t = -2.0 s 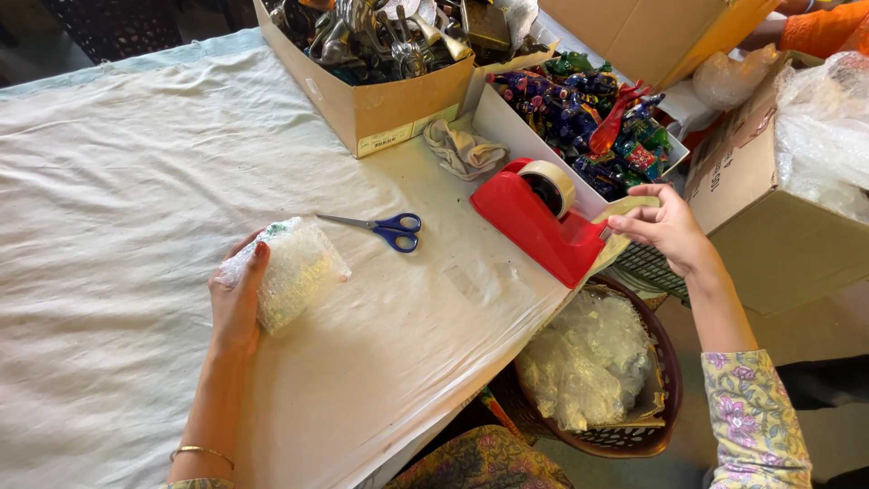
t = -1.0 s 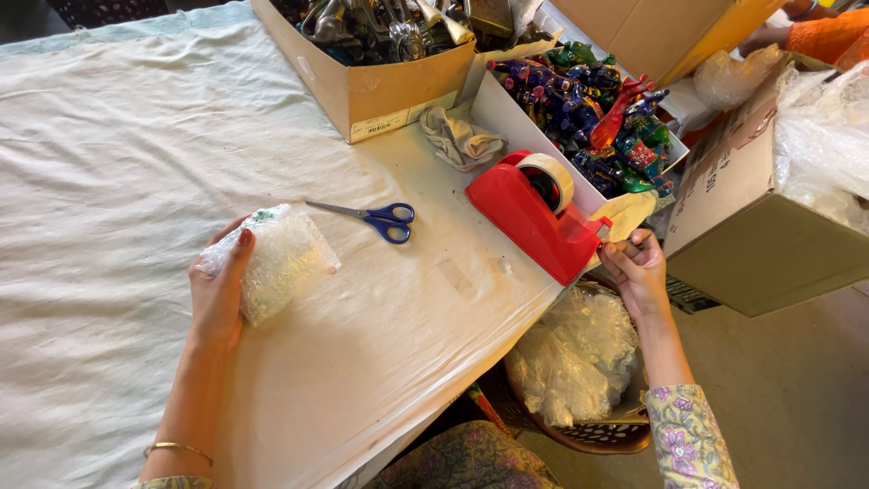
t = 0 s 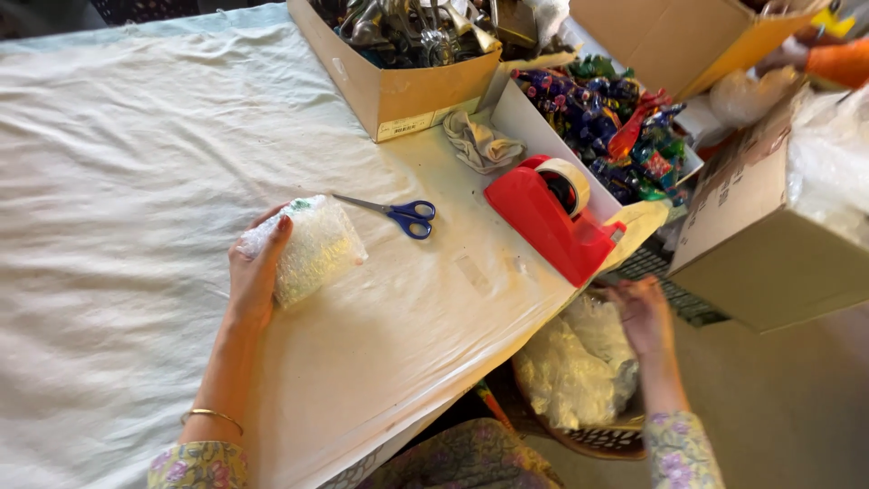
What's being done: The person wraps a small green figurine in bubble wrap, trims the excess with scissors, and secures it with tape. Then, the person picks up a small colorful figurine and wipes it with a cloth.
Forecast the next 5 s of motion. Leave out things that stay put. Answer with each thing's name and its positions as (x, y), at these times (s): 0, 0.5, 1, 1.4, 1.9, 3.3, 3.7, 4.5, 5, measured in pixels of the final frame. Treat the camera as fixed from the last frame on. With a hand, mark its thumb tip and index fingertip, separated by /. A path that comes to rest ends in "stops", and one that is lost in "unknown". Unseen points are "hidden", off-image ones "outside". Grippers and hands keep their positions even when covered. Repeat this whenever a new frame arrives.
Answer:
bubble-wrapped green figurine: (310, 246) (310, 260) (313, 270) (312, 269) (314, 266) (276, 244) (287, 246) (291, 255) (290, 256)
left hand: (286, 223)/(291, 209) (296, 234)/(306, 219) (274, 223)/(299, 227) (271, 223)/(302, 223) (280, 220)/(307, 224) (227, 223)/(247, 201) (244, 224)/(261, 203) (273, 234)/(271, 201) (266, 230)/(266, 201)
right hand: (642, 287)/(648, 279) (453, 302)/(435, 269) (282, 250)/(255, 223) (288, 250)/(249, 216) (272, 242)/(242, 213) (273, 263)/(265, 184) (275, 239)/(279, 219) (283, 219)/(291, 222) (281, 216)/(288, 220)

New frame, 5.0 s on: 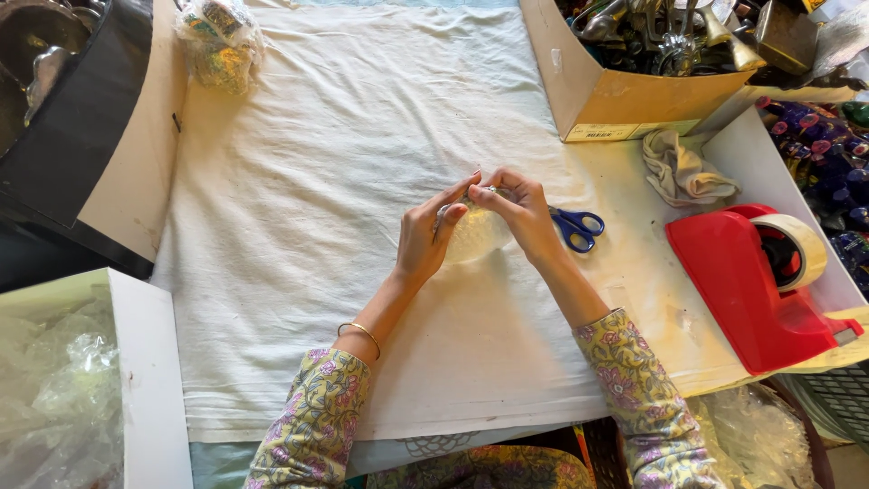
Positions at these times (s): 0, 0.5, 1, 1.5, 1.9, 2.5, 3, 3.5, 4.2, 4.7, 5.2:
bubble-wrapped green figurine: (474, 228) (478, 204) (534, 177) (550, 215) (500, 186) (514, 154) (519, 161) (517, 157) (492, 161) (341, 51) (339, 23)
left hand: (467, 199)/(473, 172) (417, 158)/(446, 156) (413, 151)/(428, 129) (464, 181)/(468, 150) (460, 198)/(461, 164) (451, 179)/(413, 139) (474, 191)/(467, 180) (460, 182)/(459, 177) (419, 171)/(417, 162) (313, 53)/(308, 74) (334, 65)/(290, 40)
right hand: (478, 189)/(479, 195) (473, 186)/(464, 167) (503, 164)/(512, 155) (474, 209)/(480, 188) (501, 167)/(461, 200) (500, 180)/(484, 169) (500, 183)/(496, 165) (493, 179)/(487, 174) (476, 189)/(473, 181) (459, 198)/(466, 181) (457, 202)/(472, 180)

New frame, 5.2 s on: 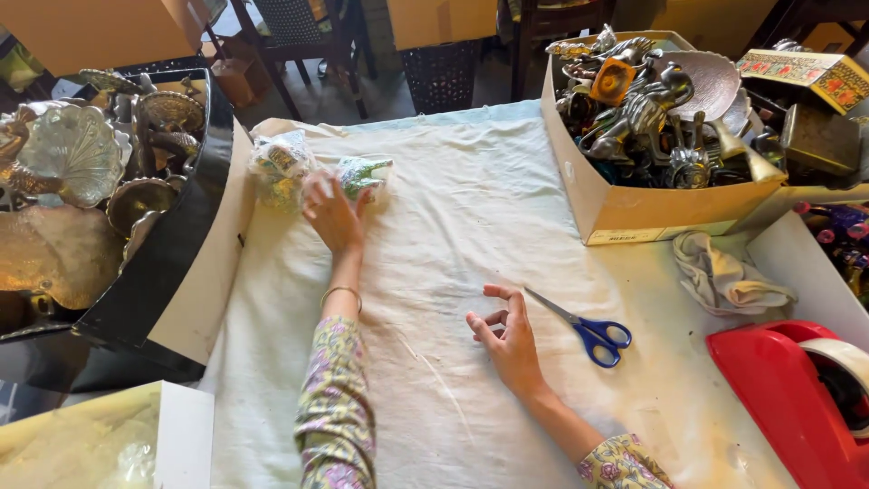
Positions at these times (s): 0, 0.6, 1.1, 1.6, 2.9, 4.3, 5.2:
bubble-wrapped green figurine: (358, 177) (356, 158) (339, 137) (335, 145) stops
small dark colorful figurine: hidden hidden hidden hidden hidden outside (433, 342)
left hand: (369, 187)/(333, 172) (367, 171)/(370, 161) (359, 149)/(356, 139) (509, 315)/(510, 271) (498, 403)/(489, 349) (518, 402)/(509, 353) (443, 353)/(424, 321)
right hand: (471, 316)/(487, 292) (465, 321)/(482, 300) (468, 314)/(481, 296) (561, 268)/(523, 275) outside outside (595, 281)/(597, 274)

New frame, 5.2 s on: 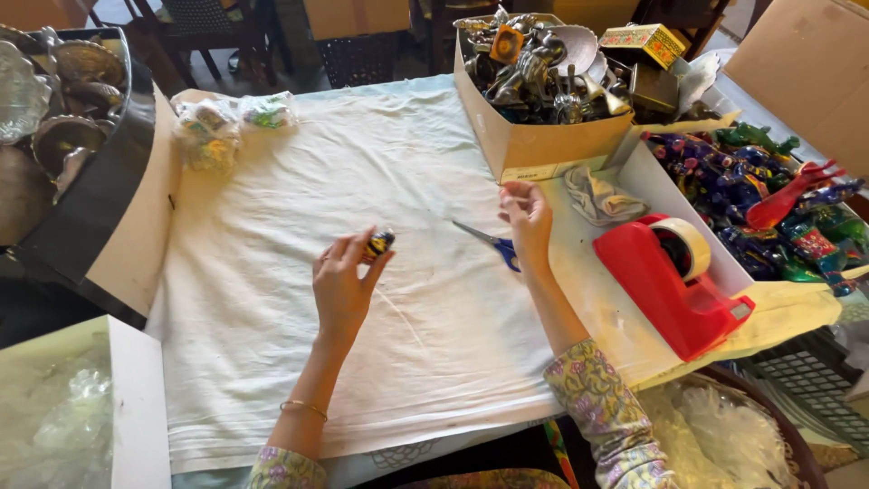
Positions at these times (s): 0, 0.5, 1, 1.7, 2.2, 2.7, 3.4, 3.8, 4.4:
small dark colorful figurine: (377, 243) (382, 252) (386, 250) (390, 256) (392, 252) (389, 252) (395, 248) (402, 247) (407, 254)
off-white wiping cloth: (600, 197) (600, 197) (461, 200) (432, 276) (413, 283) (410, 276) (418, 272) (428, 278) (432, 244)
left hand: (387, 251)/(368, 226) (398, 263)/(372, 233) (399, 257)/(377, 238) (395, 272)/(385, 241) (395, 268)/(384, 241) (395, 265)/(384, 239) (399, 265)/(387, 238) (402, 263)/(392, 235) (408, 260)/(399, 241)
right hand: (505, 192)/(507, 188) (567, 181)/(574, 155) (479, 196)/(474, 186) (423, 270)/(432, 252) (421, 290)/(415, 273) (425, 285)/(407, 272) (417, 289)/(413, 274) (431, 296)/(428, 281) (429, 258)/(426, 231)

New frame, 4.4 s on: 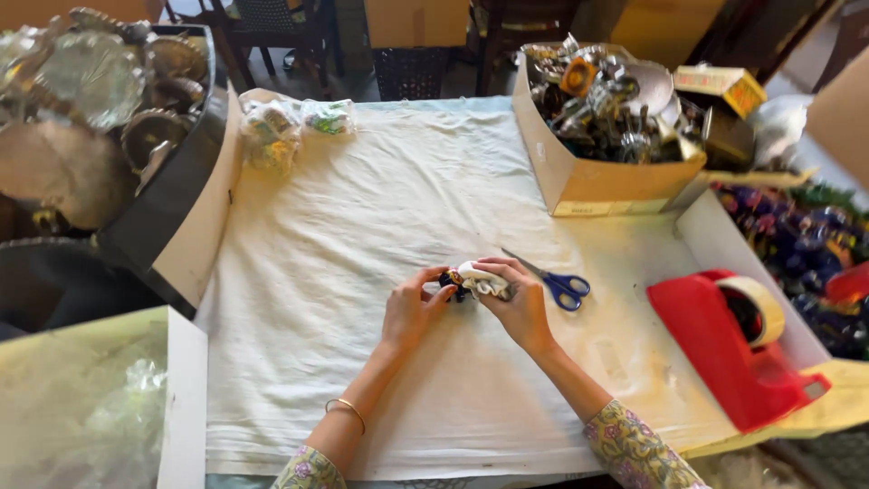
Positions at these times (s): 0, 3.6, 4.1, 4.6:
off-white wiping cloth: (485, 280) (476, 285) (474, 282) (464, 286)
right hand: (477, 291)/(478, 264) (454, 300)/(464, 265) (451, 298)/(460, 264) (449, 306)/(452, 264)

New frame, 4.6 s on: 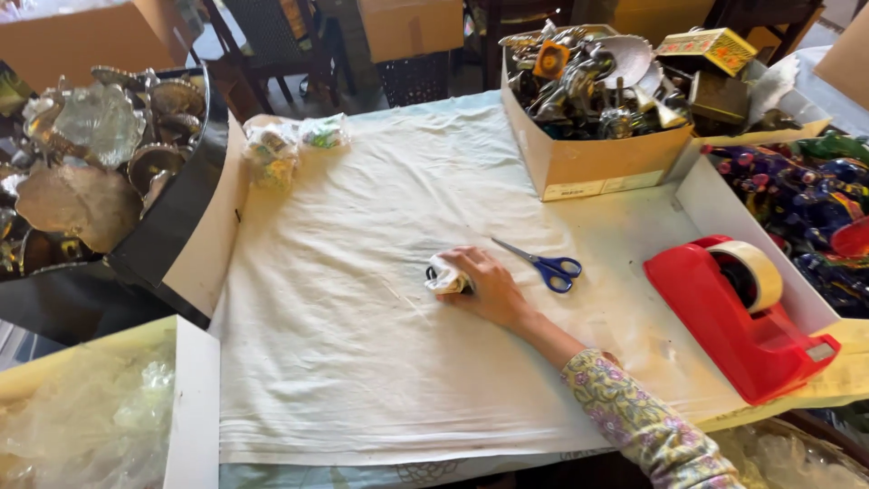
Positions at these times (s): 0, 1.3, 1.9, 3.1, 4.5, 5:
small dark colorful figurine: (440, 278) (429, 290) (422, 277) (424, 258) hidden hidden
off-white wiping cloth: (447, 274) (460, 257) (463, 253) (428, 245) (428, 255) (429, 257)
right hand: (441, 296)/(440, 255) (464, 272)/(457, 247) (462, 256)/(456, 224) (445, 262)/(419, 232) (432, 276)/(420, 239) (430, 277)/(419, 240)

